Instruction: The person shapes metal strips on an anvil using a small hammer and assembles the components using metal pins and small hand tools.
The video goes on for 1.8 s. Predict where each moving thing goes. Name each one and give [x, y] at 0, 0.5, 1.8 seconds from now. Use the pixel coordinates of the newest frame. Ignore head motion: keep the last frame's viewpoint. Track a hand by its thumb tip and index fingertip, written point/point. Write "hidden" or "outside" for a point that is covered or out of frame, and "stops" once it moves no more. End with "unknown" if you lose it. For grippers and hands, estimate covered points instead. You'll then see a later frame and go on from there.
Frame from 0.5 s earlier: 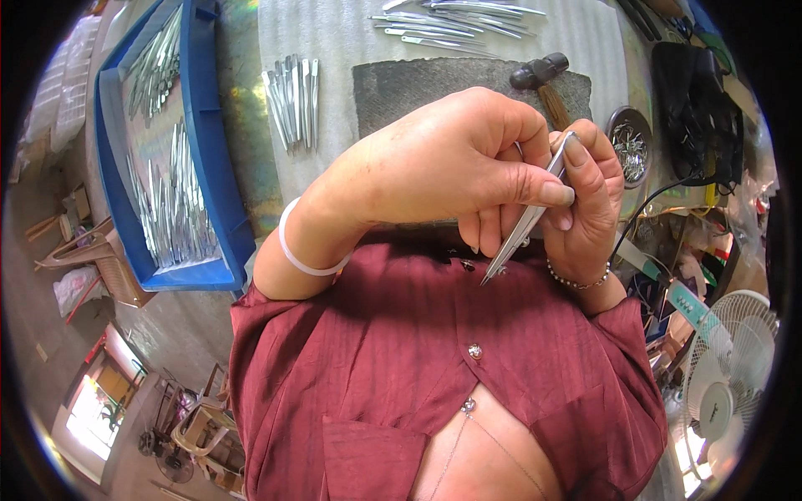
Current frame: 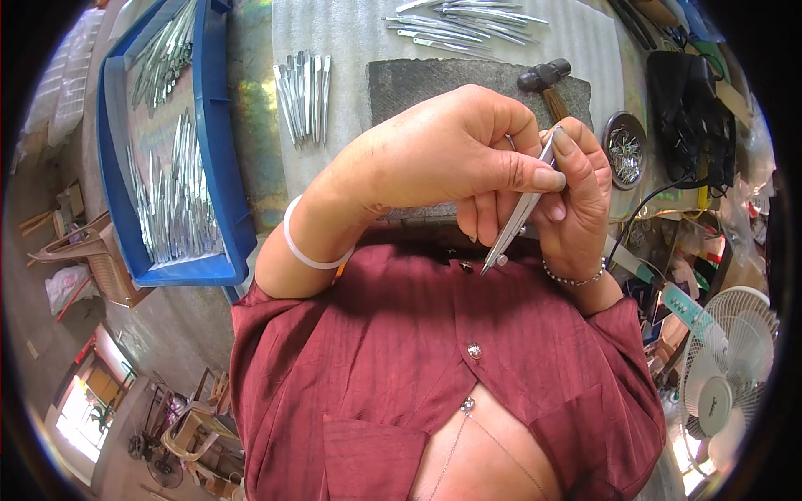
slim silver metal strip assembly: [520, 210] [566, 235] [464, 125]
left hand: [560, 180]/[527, 181] [599, 226]/[566, 226] [445, 109]/[432, 82]
right hand: [564, 133]/[561, 151] [614, 175]/[601, 181] [579, 34]/[580, 16]

